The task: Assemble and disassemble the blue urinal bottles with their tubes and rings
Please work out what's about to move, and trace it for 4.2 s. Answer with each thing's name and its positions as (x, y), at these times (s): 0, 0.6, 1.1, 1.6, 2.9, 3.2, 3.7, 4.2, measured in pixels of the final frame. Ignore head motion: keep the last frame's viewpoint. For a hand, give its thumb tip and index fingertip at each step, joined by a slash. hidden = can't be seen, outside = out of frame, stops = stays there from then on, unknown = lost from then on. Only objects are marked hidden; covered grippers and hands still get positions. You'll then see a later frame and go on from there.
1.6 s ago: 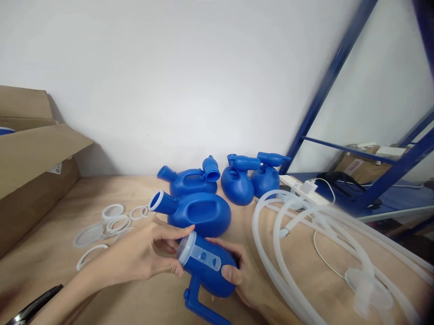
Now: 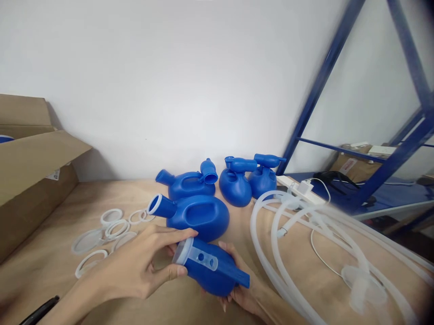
small blue urinal cup with hook handle: (213, 268) (214, 264) (208, 260) (203, 268) (203, 277) (206, 278) (207, 277) (209, 280)
translucent white lid with strap: (183, 251) (187, 246) (183, 242) (192, 244) (198, 256) (201, 259) (202, 265) hidden
left hand: (181, 266)/(192, 231) (185, 257)/(195, 228) (185, 246)/(192, 226) (191, 245)/(200, 231) (206, 252)/(207, 253) (207, 255)/(211, 256) (203, 262)/(216, 249) (205, 267)/(214, 271)

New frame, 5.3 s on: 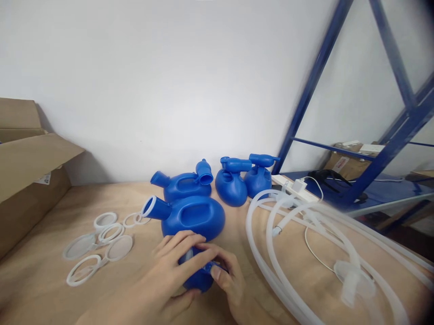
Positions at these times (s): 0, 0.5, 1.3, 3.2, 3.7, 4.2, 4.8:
small blue urinal cup with hook handle: (200, 275) (200, 272) (196, 251) (182, 267) (186, 275) (144, 261) (142, 258)
translucent white lid with strap: (186, 258) (183, 272) (170, 242) (156, 273) (131, 285) (107, 297) (106, 286)
translucent tube with strapped cap: hidden hidden hidden hidden hidden (269, 267) (271, 195)
left hand: (186, 280)/(215, 252) (190, 283)/(204, 240) (188, 243)/(187, 213) unknown
right hand: (213, 266)/(205, 245) (210, 256)/(199, 246) (206, 272)/(203, 229) (186, 292)/(192, 241) (188, 283)/(188, 250) (247, 207)/(253, 199) (261, 196)/(259, 188)

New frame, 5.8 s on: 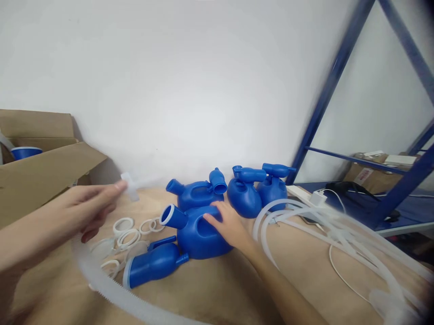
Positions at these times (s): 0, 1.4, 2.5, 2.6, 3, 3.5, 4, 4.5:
translucent tube with strapped cap: (102, 282) (136, 276) (129, 278) (130, 276) (135, 283) (137, 279) (135, 270) (135, 286)
large blue urinal bottle: (205, 233) (206, 235) (206, 239) (208, 236) (208, 235) (213, 241) stops
left hand: (121, 192)/(120, 202) (168, 225)/(174, 207) (177, 221)/(177, 216) (175, 220)/(178, 210) (173, 218)/(176, 203) (168, 243)/(175, 218) (177, 235)/(177, 218) (169, 219)/(184, 203)
right hand: (205, 212)/(207, 206) (205, 214)/(209, 209) (205, 215)/(210, 209) (204, 216)/(210, 209) (206, 215)/(212, 209) (208, 220)/(213, 211) (207, 220)/(213, 213) (211, 216)/(214, 211)

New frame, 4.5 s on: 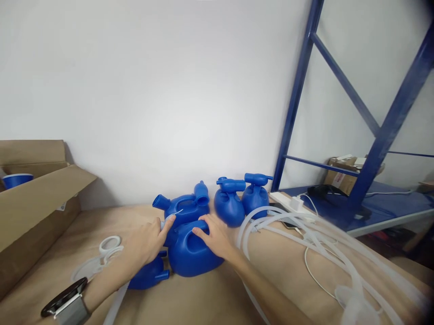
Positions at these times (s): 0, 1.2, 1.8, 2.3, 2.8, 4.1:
translucent tube with strapped cap: (118, 302) hidden hidden hidden hidden (105, 276)
left hand: (154, 233)/(169, 216) (181, 228)/(183, 229) (178, 229)/(180, 234) (176, 231)/(177, 235) (176, 230)/(177, 232) (157, 239)/(156, 242)

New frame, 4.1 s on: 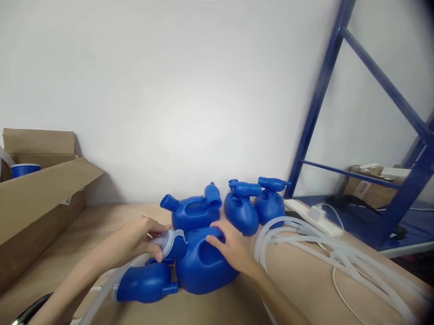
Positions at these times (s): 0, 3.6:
small blue urinal cup with hook handle: (145, 283) (143, 248)
translucent tube with strapped cap: (105, 289) (289, 222)
left hand: (165, 246)/(163, 249) (132, 262)/(148, 220)
right hand: (206, 232)/(208, 229) (208, 244)/(206, 235)

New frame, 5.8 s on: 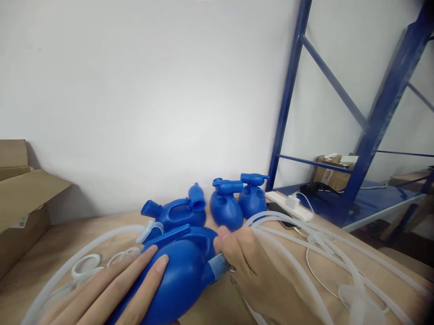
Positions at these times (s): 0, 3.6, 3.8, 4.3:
translucent tube with strapped cap: (275, 246) hidden (258, 201) (260, 208)
right hand: (228, 201)/(222, 242) (187, 270)/(198, 257) (196, 239)/(189, 225) (205, 226)/(186, 248)

